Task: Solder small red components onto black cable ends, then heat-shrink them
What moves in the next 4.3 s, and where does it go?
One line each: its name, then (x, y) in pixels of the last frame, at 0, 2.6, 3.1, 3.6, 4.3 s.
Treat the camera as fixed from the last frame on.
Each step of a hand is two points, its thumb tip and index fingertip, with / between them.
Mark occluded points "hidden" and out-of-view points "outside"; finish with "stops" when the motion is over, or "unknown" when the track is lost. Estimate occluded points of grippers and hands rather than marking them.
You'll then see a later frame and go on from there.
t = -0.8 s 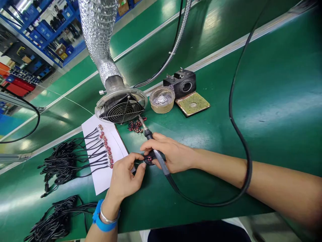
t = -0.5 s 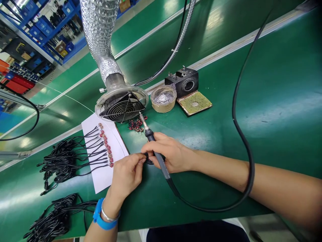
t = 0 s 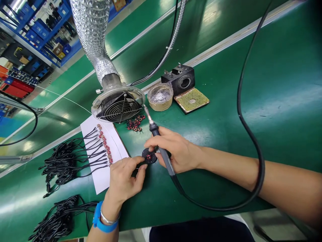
soldering iron: (162, 148) hidden hidden (166, 156) (158, 174)
black cable: hidden outside (78, 233) outside (132, 184)
left hand: (143, 165)/(143, 161) outside (68, 226)/(75, 217) outside (123, 184)/(130, 173)

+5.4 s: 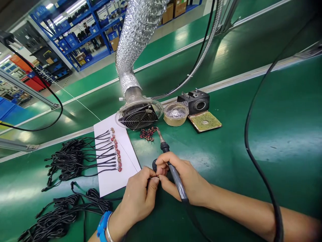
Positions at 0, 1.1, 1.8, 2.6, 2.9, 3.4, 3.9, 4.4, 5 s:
soldering iron: (172, 168) (173, 172) (177, 174) (167, 185) (175, 177) (176, 186) (209, 180) (216, 173) (214, 171)
black cable: (152, 177) (148, 173) (150, 180) (154, 183) (155, 183) (151, 181) (153, 172) stops
left hand: (155, 178)/(157, 182) (152, 173)/(152, 175) (158, 180)/(154, 188) (156, 187)/(159, 190) (158, 183)/(159, 187) (158, 180)/(157, 187) (155, 172)/(153, 176) (152, 170)/(152, 174) (153, 170)/(152, 174)
right hand: (162, 176)/(158, 166) (160, 175)/(161, 175) (162, 180)/(160, 176) (159, 184)/(152, 186) (165, 178)/(157, 176) (171, 183)/(157, 189) (189, 173)/(174, 160) (188, 168)/(183, 168) (189, 166)/(183, 166)

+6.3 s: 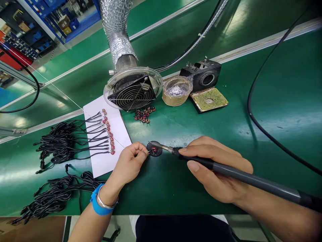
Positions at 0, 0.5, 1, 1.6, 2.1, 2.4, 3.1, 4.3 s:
soldering iron: (221, 169) (162, 158) (163, 157) (196, 165) (222, 181) (220, 181) (224, 187) (169, 155)
black cable: (147, 154) (104, 182) (106, 181) (110, 182) (112, 181) (113, 181) (113, 181) (113, 178)
right hand: (191, 159)/(182, 156) (157, 153)/(148, 157) (157, 155)/(147, 153) (175, 154)/(161, 145) (195, 170)/(183, 163) (193, 172)/(180, 164) (197, 175)/(184, 166) (158, 153)/(147, 151)

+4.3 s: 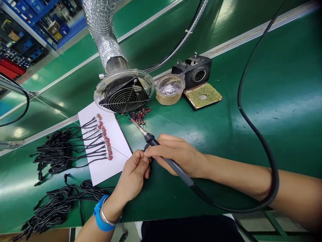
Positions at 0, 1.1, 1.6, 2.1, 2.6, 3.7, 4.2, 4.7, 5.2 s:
soldering iron: (167, 158) (169, 162) (228, 167) (224, 163) (222, 168) (229, 163) (226, 112) (171, 154) (166, 151)
black cable: (111, 188) (110, 190) (116, 189) (118, 188) (118, 188) (116, 190) (145, 156) (143, 162) (143, 159)
left hand: (147, 155)/(147, 165) (153, 155)/(153, 164) (151, 149)/(150, 157) (150, 149)/(149, 159) (151, 149)/(150, 158) (150, 150)/(149, 158) (150, 155)/(147, 160) (152, 162)/(146, 154) (147, 159)/(145, 158)
right hand: (155, 156)/(145, 155) (157, 160)/(146, 158) (196, 160)/(185, 147) (194, 159)/(185, 154) (196, 165)/(183, 158) (199, 159)/(188, 150) (203, 108)/(201, 91) (161, 154)/(156, 153) (158, 153)/(154, 153)

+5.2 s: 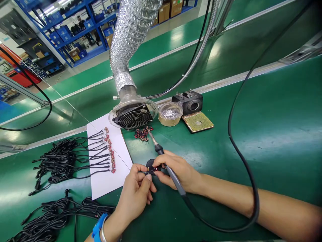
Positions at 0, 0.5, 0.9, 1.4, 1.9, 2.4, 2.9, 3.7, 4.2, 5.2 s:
soldering iron: (168, 167) (178, 165) (177, 173) (177, 170) (178, 169) (177, 174) (177, 171) (180, 170) (182, 170) (184, 174)
small red component: (154, 169) hidden hidden hidden hidden hidden (168, 177) (167, 176) (168, 177) (170, 178)
black cable: (146, 173) (148, 180) (152, 183) (152, 183) (152, 182) (154, 183) (152, 181) (153, 180) (155, 181) (157, 181)
left hand: (151, 174)/(148, 173) (155, 180)/(158, 181) (158, 183)/(161, 188) (158, 183)/(160, 186) (157, 183)/(159, 184) (158, 185)/(161, 187) (155, 183)/(156, 184) (156, 185)/(158, 183) (157, 183)/(159, 184) (155, 182)/(158, 183)
right hand: (160, 169)/(157, 168) (165, 174)/(165, 166) (168, 179)/(162, 173) (171, 183)/(163, 171) (171, 181)/(159, 166) (169, 180)/(157, 170) (167, 182)/(159, 170) (166, 180)/(161, 166) (168, 180)/(161, 166) (172, 185)/(162, 171)

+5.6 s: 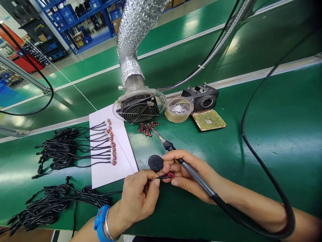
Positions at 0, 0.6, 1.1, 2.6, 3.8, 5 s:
soldering iron: (187, 167) (185, 166) (187, 170) (181, 171) (116, 175) (159, 174)
small red component: (171, 175) (171, 176) (172, 178) hidden hidden (113, 171)
black cable: (156, 178) (156, 180) (156, 181) (94, 195) (90, 173) (91, 174)
left hand: (155, 180)/(158, 182) (156, 182)/(158, 184) (158, 183)/(160, 183) (53, 217)/(62, 205) (75, 178)/(81, 172) (96, 168)/(99, 167)
right hand: (173, 181)/(165, 161) (170, 182)/(166, 161) (171, 182)/(167, 167) (157, 170)/(158, 164) (113, 171)/(105, 171) (147, 168)/(139, 171)

